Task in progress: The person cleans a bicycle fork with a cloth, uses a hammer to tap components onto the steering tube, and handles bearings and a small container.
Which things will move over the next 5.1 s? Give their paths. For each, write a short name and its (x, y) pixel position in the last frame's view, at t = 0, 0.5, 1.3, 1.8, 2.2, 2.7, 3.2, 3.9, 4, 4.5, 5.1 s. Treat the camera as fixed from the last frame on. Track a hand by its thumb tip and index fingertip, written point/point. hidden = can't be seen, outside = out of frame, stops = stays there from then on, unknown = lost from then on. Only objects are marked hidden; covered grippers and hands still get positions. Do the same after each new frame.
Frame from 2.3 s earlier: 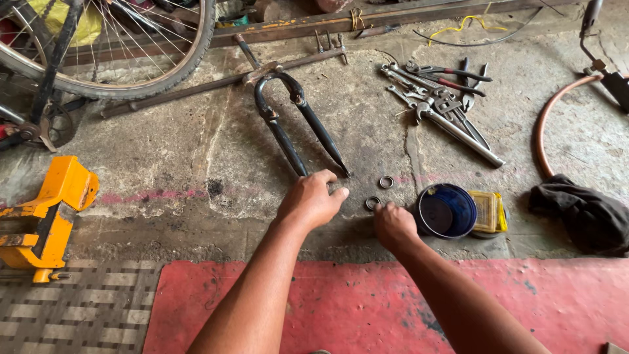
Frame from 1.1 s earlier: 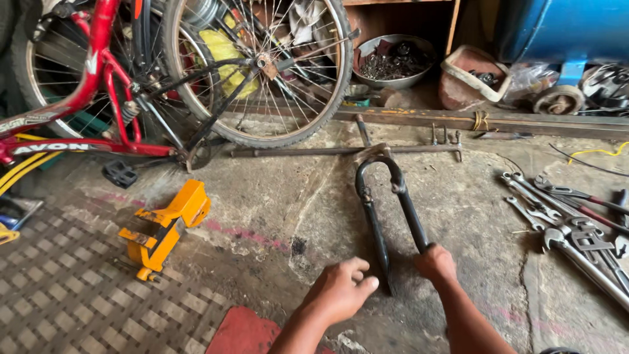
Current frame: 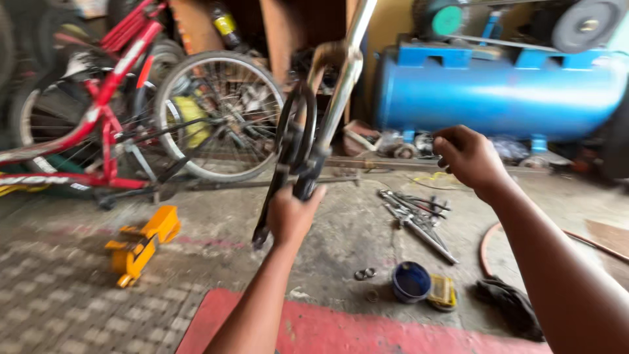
bicycle suspension fork: (316, 108) (319, 101) (324, 128) (323, 111) (312, 176) (312, 191) (300, 206) (312, 213) (311, 212) (312, 209) (314, 203)
left hand: (325, 191)/(307, 201) (309, 187)/(299, 177) (312, 195)/(304, 192) (313, 196)/(306, 189) (294, 194)/(305, 198) (297, 204)/(309, 208) (290, 221)/(302, 229) (299, 223)/(304, 225) (298, 223)/(303, 225) (300, 220)/(308, 228) (300, 215)/(308, 227)
right hand: (435, 147)/(436, 148) outside outside (288, 178)/(303, 166) (298, 229)/(312, 221) (305, 250)/(309, 233) (364, 166)/(373, 173) (322, 117)/(341, 115) (324, 123)/(345, 121) (321, 119)/(349, 123) (363, 72)/(362, 65)

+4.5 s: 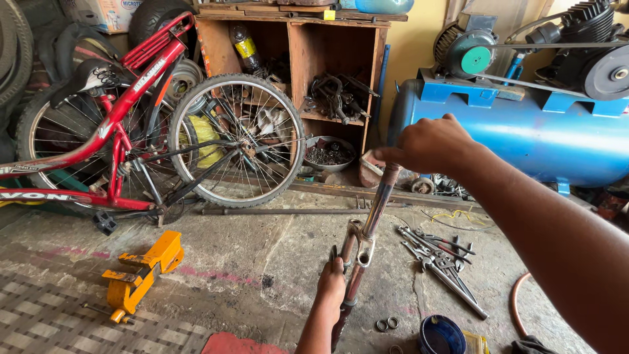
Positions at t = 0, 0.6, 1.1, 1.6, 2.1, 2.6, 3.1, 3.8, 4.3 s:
bicycle suspension fork: (359, 254) (355, 247) (345, 243) (317, 225) (277, 233) (288, 230) (317, 257) (345, 260) (351, 257)
dark cleaning cloth: (533, 347) (533, 347) (533, 347) (533, 347) (533, 347) (533, 347) (563, 341) (438, 153) (373, 228)
red and black handled pliers: (447, 246) (447, 246) (447, 246) (447, 246) (441, 241) (460, 260) stops
left hand: (336, 260)/(342, 268) (336, 254)/(343, 267) (328, 246)/(336, 264) (304, 234)/(310, 241) (278, 234)/(286, 244) (297, 240)/(307, 251) (309, 270)/(306, 270) (324, 265)/(331, 278) (327, 264)/(334, 270)
right hand: (384, 159)/(410, 164) (441, 115)/(440, 108) (478, 209)/(480, 210) (452, 263)/(456, 256) (453, 261)/(454, 253) (513, 304)/(533, 310) (575, 311)/(576, 307) (464, 118)/(487, 72) (368, 163)/(383, 164)

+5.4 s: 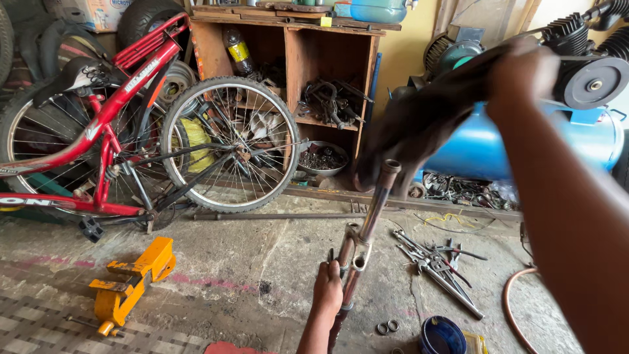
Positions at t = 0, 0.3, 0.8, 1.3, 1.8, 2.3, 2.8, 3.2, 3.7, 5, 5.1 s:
bicycle suspension fork: (355, 258) (348, 255) (343, 256) (346, 256) (345, 258) (348, 266) (337, 263) (342, 258) (353, 261) (334, 255) (332, 256)
dark cleaning cloth: (432, 113) (497, 133) (396, 350) (396, 350) (396, 350) (396, 350) (409, 334) (458, 260) (450, 210) (449, 76) (472, 71)
left hand: (333, 263)/(339, 272) (330, 261)/(335, 270) (323, 263)/(329, 275) (325, 263)/(333, 275) (326, 264)/(332, 275) (329, 269)/(333, 279) (319, 267)/(328, 278) (326, 267)/(331, 275) (333, 265)/(336, 271) (314, 261)/(321, 271) (311, 259)/(319, 269)
right hand: (504, 46)/(498, 48) (530, 92)/(507, 96) (428, 189)/(423, 203) (372, 160)/(380, 159) (417, 144)/(421, 149) (402, 271)/(406, 277) (404, 276)/(406, 278) (419, 215)/(418, 212) (412, 207)/(410, 199) (499, 83)/(503, 67) (537, 49)/(512, 47)

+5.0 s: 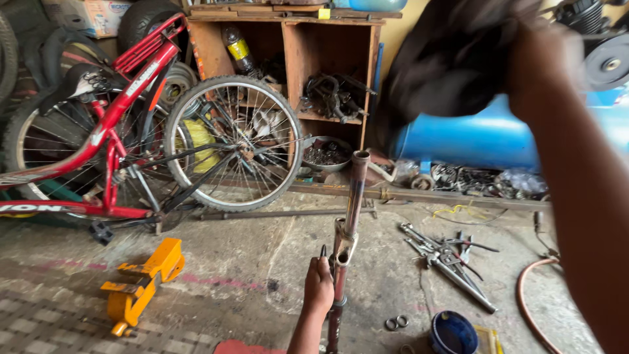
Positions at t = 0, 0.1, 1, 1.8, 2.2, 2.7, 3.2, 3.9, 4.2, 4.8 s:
dark cleaning cloth: (452, 64) (473, 58) (395, 186) (456, 76) (423, 189) (408, 175) (428, 87) (395, 196) (392, 177) (429, 166)
right hand: (510, 68)/(514, 51) (550, 29)/(523, 29) (368, 157)/(387, 164) (489, 32)/(474, 44) (395, 132)/(399, 144) (361, 137)/(376, 133) (444, 34)/(444, 27) (349, 162)/(358, 156) (355, 148)/(363, 143) (437, 104)/(435, 108)

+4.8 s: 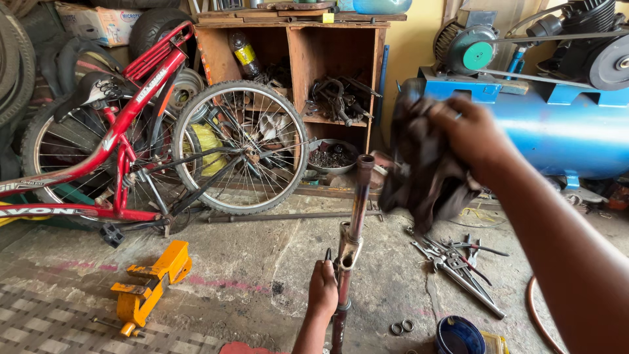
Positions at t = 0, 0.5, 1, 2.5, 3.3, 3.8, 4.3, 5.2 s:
bicycle suspension fork: (348, 256) (353, 259) (351, 260) (361, 260) stops
dark cleaning cloth: (425, 167) (391, 187) (398, 188) (435, 233) (407, 213) (408, 210) (426, 217) (422, 247)
left hand: (327, 262)/(337, 275) (333, 264)/(339, 276) (330, 262)/(338, 274) (340, 264)/(345, 273) stops
right hand: (436, 105)/(435, 109) (385, 163)/(367, 159) (407, 116)/(409, 109) (380, 171)/(390, 164) (392, 138)/(400, 132) (374, 170)/(371, 162) (399, 139)/(400, 133) (415, 198)/(406, 192)

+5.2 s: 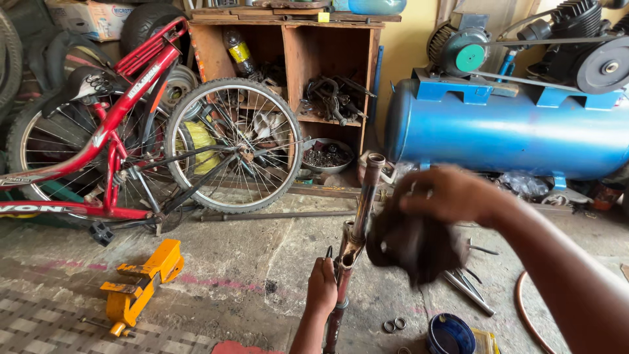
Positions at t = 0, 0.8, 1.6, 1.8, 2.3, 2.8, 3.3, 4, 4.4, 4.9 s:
dark cleaning cloth: (413, 241) hidden hidden outside outside (379, 351) (416, 256) (429, 146) (411, 172) (408, 155)
right hand: (406, 193)/(397, 187) (366, 132)/(372, 132) (430, 160)/(423, 169) (409, 234)/(407, 235) outside/(383, 343) (387, 335)/(383, 332) (422, 243)/(414, 236) (452, 121)/(440, 114) (385, 172)/(386, 166) (396, 147)/(394, 145)

